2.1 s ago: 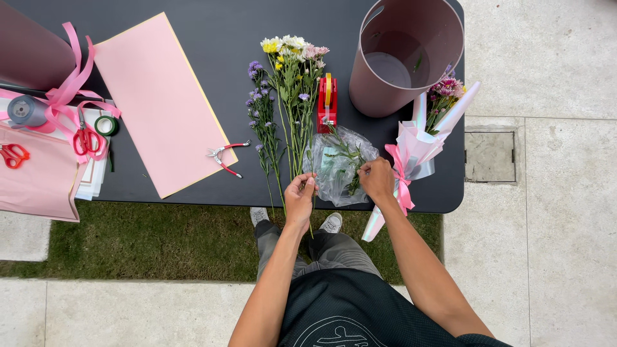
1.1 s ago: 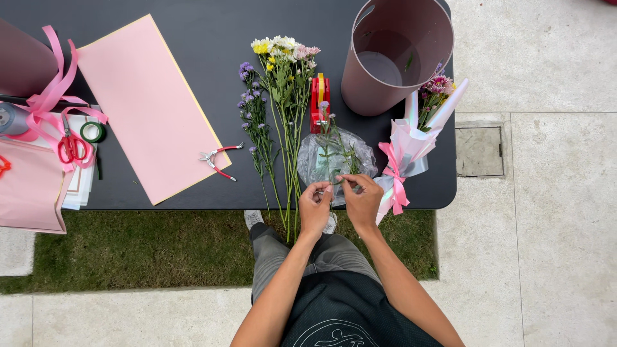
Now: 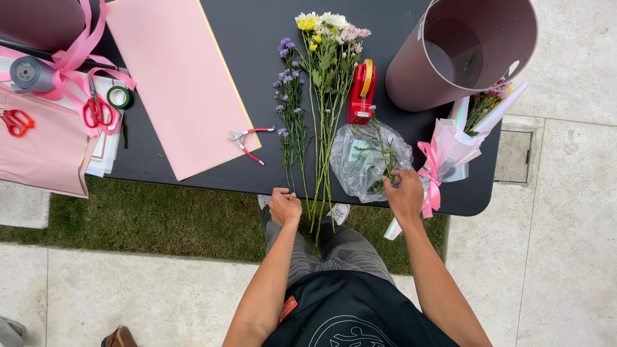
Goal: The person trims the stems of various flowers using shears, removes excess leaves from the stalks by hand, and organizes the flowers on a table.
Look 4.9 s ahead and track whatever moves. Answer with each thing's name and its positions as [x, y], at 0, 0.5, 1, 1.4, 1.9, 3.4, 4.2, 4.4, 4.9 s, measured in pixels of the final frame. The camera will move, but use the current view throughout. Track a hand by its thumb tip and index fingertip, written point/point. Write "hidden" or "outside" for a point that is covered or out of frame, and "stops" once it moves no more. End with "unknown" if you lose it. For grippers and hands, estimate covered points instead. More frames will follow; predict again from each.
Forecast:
small leafy purple aster sprig: [384, 147] [389, 136] [390, 145] [380, 151] [379, 143] [366, 150] [382, 154] [383, 151] [370, 152]
left hand: [292, 195]/[288, 193] [348, 180]/[344, 174] [401, 166]/[398, 167] [389, 163]/[392, 169] [384, 159]/[386, 161] [377, 166]/[377, 169] [387, 177]/[389, 180] [384, 173]/[385, 174] [380, 171]/[381, 172]
right hand: [386, 179]/[392, 175] [396, 176]/[400, 172] [396, 187]/[405, 177] [406, 185]/[410, 177] [412, 182]/[413, 177] [406, 182]/[407, 179] [389, 176]/[390, 171] [391, 181]/[390, 179] [391, 176]/[391, 172]

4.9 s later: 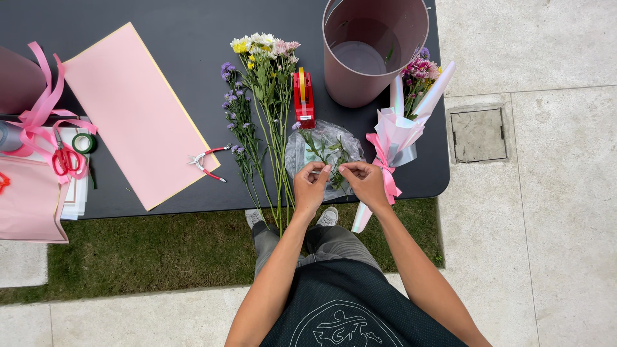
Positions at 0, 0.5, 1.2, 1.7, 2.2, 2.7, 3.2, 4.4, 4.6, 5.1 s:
tall branching purple aster stem: [242, 130] [242, 130] [242, 130] [242, 130] [242, 130] [242, 130] [242, 130] [244, 121] [247, 118] [258, 114]
small purple aster sprig: [246, 174] [246, 174] [246, 174] [246, 174] [246, 174] [246, 174] [231, 141] [206, 86] stops
small leafy purple aster sprig: [316, 150] [308, 149] [255, 170] [252, 175] [255, 175] [255, 176] [227, 143] [202, 87] stops
left hand: [328, 167]/[330, 168] [323, 165]/[325, 166] [280, 182]/[282, 182] [253, 194]/[253, 193] [254, 192]/[252, 189] [260, 198]/[258, 195] [239, 165]/[238, 161] [235, 165]/[239, 163] [250, 168]/[253, 164] [255, 171]/[258, 166]
right hand: [341, 169]/[340, 166] [347, 173]/[347, 170] [349, 177]/[349, 165] [335, 174]/[334, 167] [263, 205]/[270, 197] [259, 202]/[261, 202] [253, 191]/[258, 185] [264, 177]/[267, 174] stops

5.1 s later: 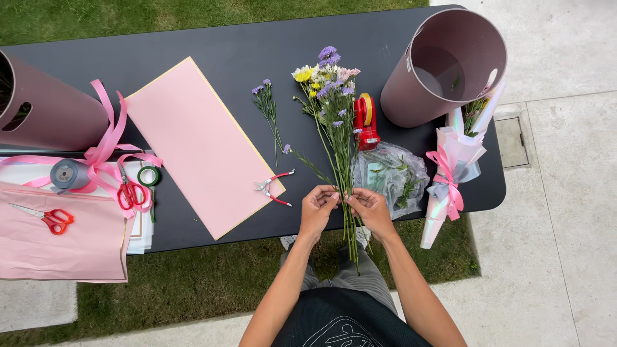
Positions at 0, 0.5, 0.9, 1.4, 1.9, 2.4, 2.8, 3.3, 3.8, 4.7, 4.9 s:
tall branching purple aster stem: [339, 140] [352, 135] [371, 125] [380, 123] [377, 118] [380, 116] [375, 119] [393, 112] [382, 111] [349, 124] [339, 123]
left hand: [337, 194]/[338, 189] [372, 194]/[374, 187] [382, 187]/[382, 185] [395, 186]/[388, 183] [393, 183]/[396, 181] [395, 182]/[400, 180] [393, 183]/[398, 183] [392, 184]/[390, 180] [386, 186]/[384, 182] [356, 188]/[353, 184] [349, 189]/[347, 186]
right hand: [347, 197]/[346, 192] [371, 202]/[367, 198] [387, 200]/[386, 195] [392, 199]/[392, 196] [387, 200]/[387, 199] [392, 199]/[390, 199] [390, 197]/[389, 197] [392, 198]/[390, 198] [390, 198]/[388, 198] [363, 205]/[362, 200] [358, 207]/[357, 203]

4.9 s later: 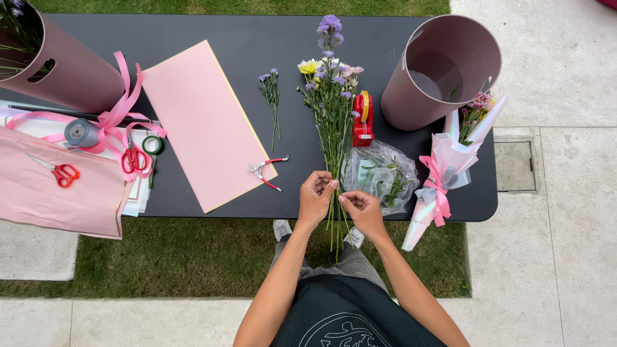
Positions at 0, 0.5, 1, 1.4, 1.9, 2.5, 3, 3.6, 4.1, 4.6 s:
red-handled shears: [266, 171] [266, 171] [266, 171] [285, 184] [317, 191] [336, 204] [339, 205] [336, 208] [318, 191] [284, 166]
tall branching purple aster stem: [333, 116] [239, 147] [202, 157] [221, 145] [281, 111] [313, 115] [314, 118] [313, 121] [271, 119] [225, 125]
left hand: [333, 179]/[333, 176] [266, 197]/[267, 194] [236, 201]/[235, 198] [248, 190]/[248, 186] [295, 166]/[294, 163] [319, 163]/[318, 161] [323, 163]/[321, 160] [321, 166]/[319, 163] [283, 168]/[282, 164] [245, 182]/[244, 179]
right hand: [341, 199]/[341, 195] [300, 195]/[301, 178] [279, 192]/[272, 163] [293, 195]/[294, 191] [317, 203]/[322, 192] [330, 211]/[336, 205] [335, 211]/[339, 206] [334, 215]/[336, 212] [311, 200]/[325, 192] [269, 173]/[298, 167]

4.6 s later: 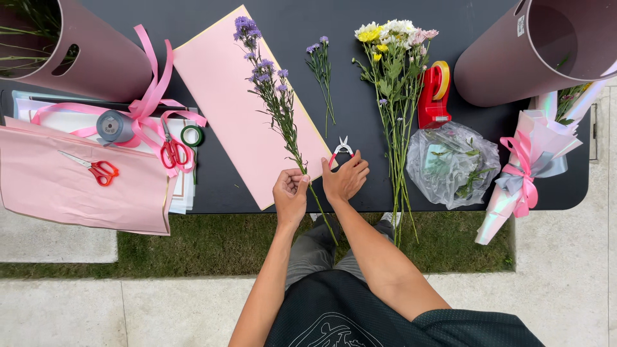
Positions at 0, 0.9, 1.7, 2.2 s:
tall branching purple aster stem: [280, 111] [316, 112] [354, 121] [362, 125]
left hand: [305, 176]/[304, 172] [334, 178]/[333, 174] [367, 174]/[365, 171] [372, 175]/[369, 173]
right hand: [324, 161]/[357, 153] [382, 182]/[383, 182] [401, 173]/[406, 171] [396, 169]/[400, 180]

